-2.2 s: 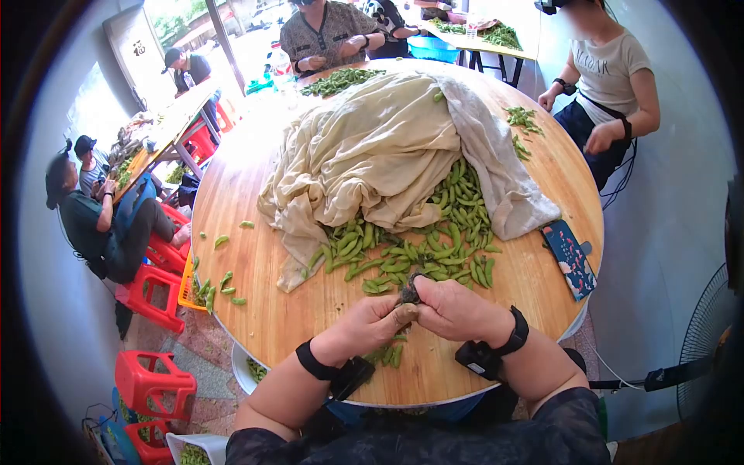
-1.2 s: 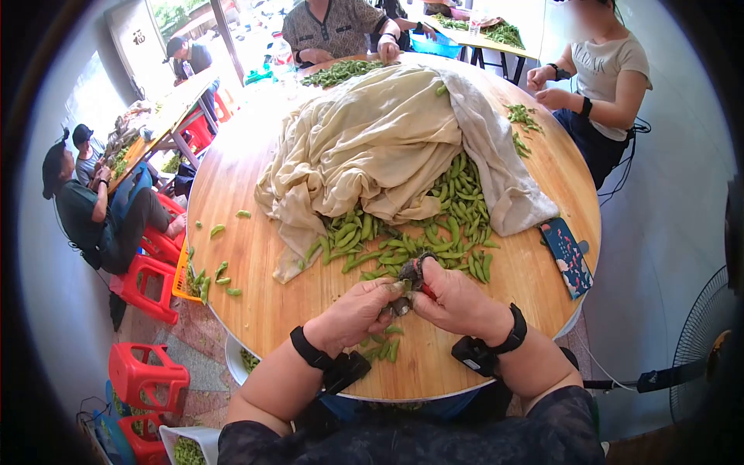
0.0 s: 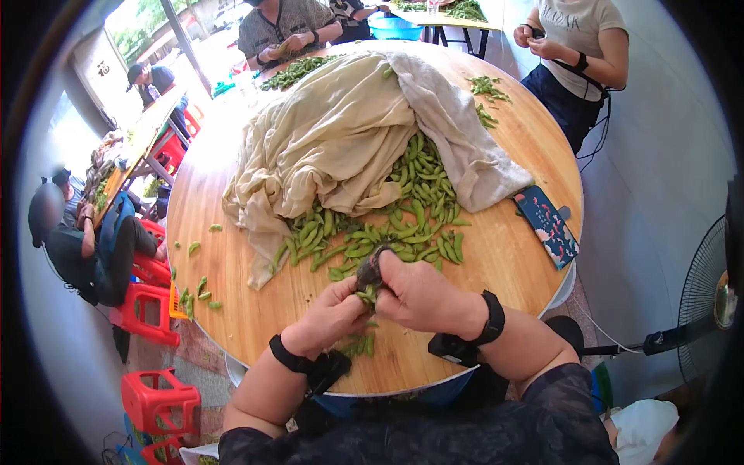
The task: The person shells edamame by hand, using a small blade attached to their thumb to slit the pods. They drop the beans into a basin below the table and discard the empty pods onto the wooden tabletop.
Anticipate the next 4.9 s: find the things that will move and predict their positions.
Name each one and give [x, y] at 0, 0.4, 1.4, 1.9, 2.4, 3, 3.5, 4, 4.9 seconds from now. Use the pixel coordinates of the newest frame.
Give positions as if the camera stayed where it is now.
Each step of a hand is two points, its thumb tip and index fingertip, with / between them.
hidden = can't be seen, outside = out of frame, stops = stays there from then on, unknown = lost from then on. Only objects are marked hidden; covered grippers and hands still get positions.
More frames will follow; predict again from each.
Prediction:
small red-handled knife: hidden [396, 281] [404, 266] [398, 297] [376, 313] [380, 254] [416, 246] [403, 292] [401, 282]
green edamame pod: [367, 295] [370, 288] [376, 271] [369, 296] [362, 321] stops
left hand: [366, 297]/[379, 292] [366, 295]/[379, 288] [348, 280]/[360, 284] [375, 297]/[378, 319] [271, 245]/[285, 245] [292, 242]/[305, 245] [335, 257]/[350, 260] [358, 264]/[367, 242] [369, 280]/[362, 283]
right hand: [380, 294]/[384, 276] [384, 288]/[389, 270] [389, 272]/[382, 250] [388, 295]/[358, 277] [369, 323]/[365, 310] [362, 253]/[359, 244] [396, 227]/[397, 216] [372, 253]/[369, 256] [388, 270]/[374, 262]

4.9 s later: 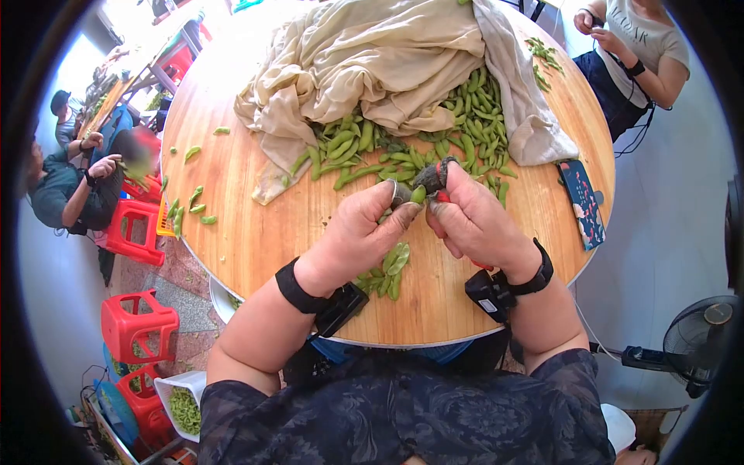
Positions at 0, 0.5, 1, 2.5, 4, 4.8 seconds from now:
small red-handled knife: [455, 221] [461, 243] hidden hidden [445, 232] [464, 236]
green edamame pod: [417, 195] [427, 209] hidden [398, 250] hidden hidden
green edamame pod: hidden hidden hidden hidden [411, 199] [431, 188]
left hand: [415, 211]/[404, 213] [414, 206]/[417, 227] [418, 219]/[415, 236] [357, 172]/[381, 173] [404, 212]/[410, 211] [413, 208]/[410, 239]
right hand: [442, 203]/[426, 191] [441, 212]/[420, 198] [424, 209]/[425, 204] [416, 201]/[415, 182] [427, 203]/[414, 198] [440, 194]/[436, 196]

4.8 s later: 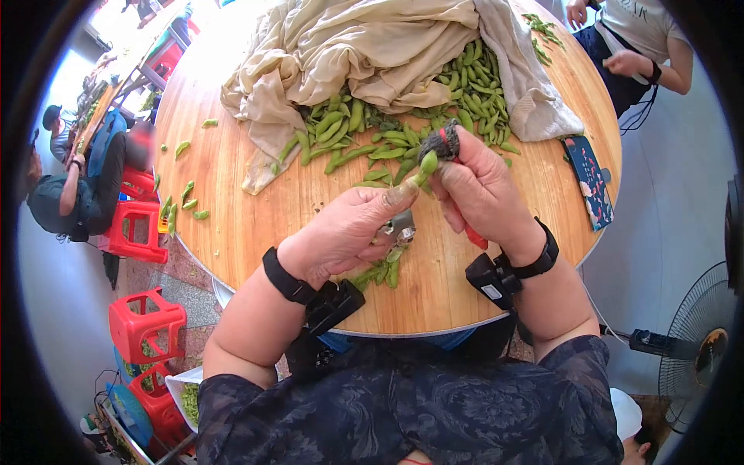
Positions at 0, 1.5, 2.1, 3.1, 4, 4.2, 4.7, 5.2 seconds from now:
small red-handled knife: [463, 219] [444, 199] [445, 197] [474, 215] [462, 222] [464, 228] [467, 234] [468, 246]
green edamame pod: [425, 167] [407, 197] [412, 195] hidden hidden hidden hidden hidden
green edamame pod: hidden hidden hidden [430, 166] [418, 168] [422, 177] [432, 181] [410, 186]
left hand: [407, 190]/[405, 223] [400, 195]/[408, 221] [408, 198]/[418, 225] [396, 178]/[403, 186] [414, 196]/[421, 205] [415, 205]/[422, 211] [407, 205]/[410, 228] [414, 202]/[417, 236]
right hand: [435, 174]/[430, 176] [425, 204]/[438, 197] [429, 202]/[433, 199] [439, 163]/[440, 173] [437, 186]/[425, 185] [435, 190]/[432, 190] [435, 201]/[431, 193] [420, 207]/[423, 210]

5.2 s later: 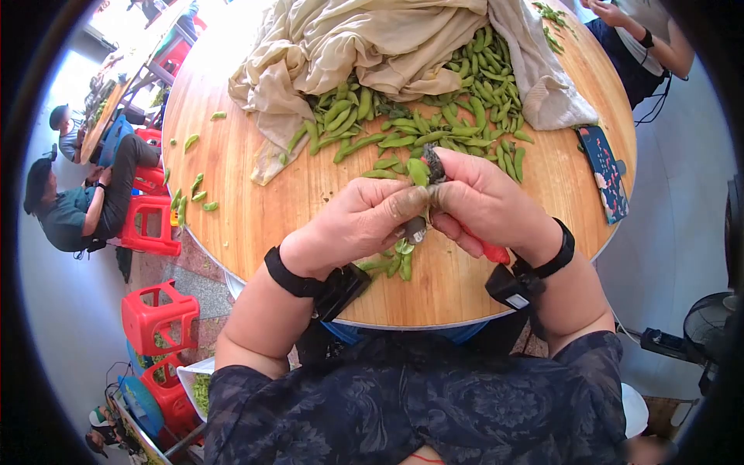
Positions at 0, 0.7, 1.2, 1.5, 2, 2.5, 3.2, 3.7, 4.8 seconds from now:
small red-handled knife: [479, 236] [459, 180] [483, 235] [473, 230] hidden hidden hidden hidden [518, 300]
green edamame pod: [418, 173] [395, 168] [401, 189] [405, 158] [359, 238] hidden hidden hidden hidden
small heap of empty pods: [391, 262] [391, 262] [391, 262] [391, 262] [382, 259] [349, 250] [286, 251] [286, 251] [249, 250]
left hand: [422, 190]/[426, 226] [415, 171]/[418, 217] [424, 200]/[431, 230] [397, 193]/[415, 202] [207, 233]/[246, 226] [374, 328]/[388, 329] [377, 293]/[387, 270] [373, 306]/[370, 293] [350, 258]/[303, 201]
right hand: [429, 195]/[432, 199] [437, 183]/[451, 174] [437, 209]/[449, 212] [435, 177]/[446, 183] [415, 263]/[408, 212] [355, 274]/[367, 239] [401, 209]/[407, 198] [404, 367]/[402, 363] [504, 271]/[500, 262]

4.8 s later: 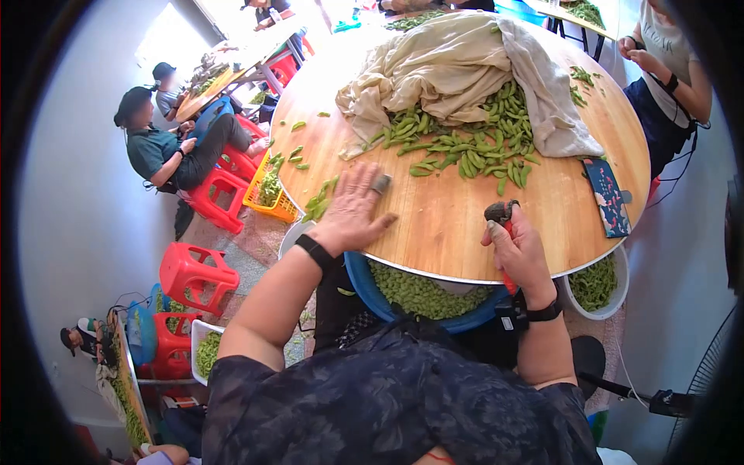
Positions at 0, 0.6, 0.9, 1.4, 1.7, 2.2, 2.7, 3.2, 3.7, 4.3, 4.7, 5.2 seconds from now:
small red-handled knife: [505, 256] [504, 254] [499, 256] [498, 259] [499, 256] hidden hidden hidden hidden hidden hidden [451, 259]
bunch of unshelled edamame pods: [482, 149] [482, 149] [482, 149] [482, 149] [482, 149] [487, 158] [462, 160] [448, 183] stops
left hand: [391, 213]/[370, 168] [276, 194]/[260, 184] [340, 286]/[332, 279] [307, 231]/[309, 223] [298, 240]/[294, 239] [386, 137]/[396, 125] [416, 141]/[414, 130] [416, 139]/[417, 132] [411, 130]/[417, 126] [427, 181]/[423, 182] [423, 247]/[428, 260] [420, 240]/[413, 244]
right hand: [492, 224]/[491, 220] [495, 220]/[492, 217] [496, 216]/[492, 210] [499, 214]/[495, 209] [500, 216]/[497, 209] [515, 159]/[519, 156] [505, 110]/[516, 100] [502, 136]/[505, 134] [495, 157]/[503, 153] [464, 201]/[469, 184] [435, 250]/[427, 218] [439, 245]/[440, 234]

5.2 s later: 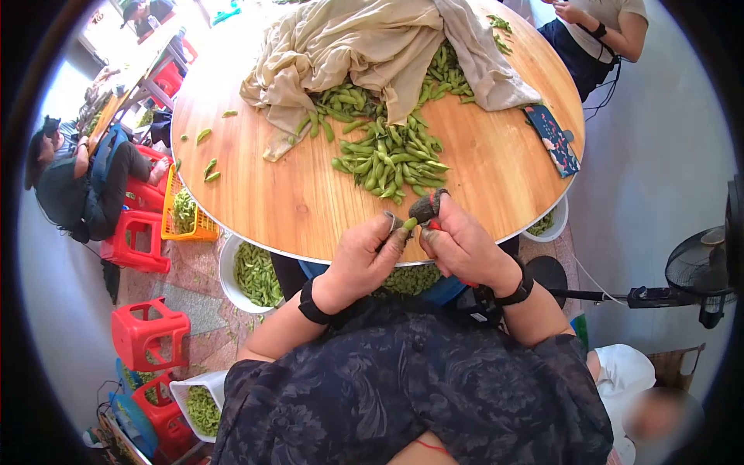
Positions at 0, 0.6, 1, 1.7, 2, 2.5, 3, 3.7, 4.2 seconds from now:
small red-handled knife: [446, 246] [439, 256] [426, 229] [408, 190] [400, 174] [400, 191] [416, 234] [414, 248] hidden
green edamame pod: [408, 226] [402, 224] [387, 246] [295, 205] [247, 160] stops
green edamame pod: hidden hidden hidden hidden [377, 172] [345, 206] [371, 206] [380, 223] [381, 206]
left hand: [403, 234]/[396, 240] [391, 229]/[399, 237] [382, 247]/[385, 260] [280, 198]/[301, 198] [294, 189]/[316, 187] [332, 188]/[350, 193] [372, 218]/[384, 224] [369, 230]/[364, 256] [370, 218]/[341, 197]
right hand: [430, 235]/[425, 222] [411, 224]/[406, 225] [389, 248]/[396, 237] [391, 156]/[399, 146] [378, 174]/[387, 160] [389, 193]/[390, 182] [389, 210]/[379, 208] [389, 220]/[375, 221] [392, 207]/[395, 200]

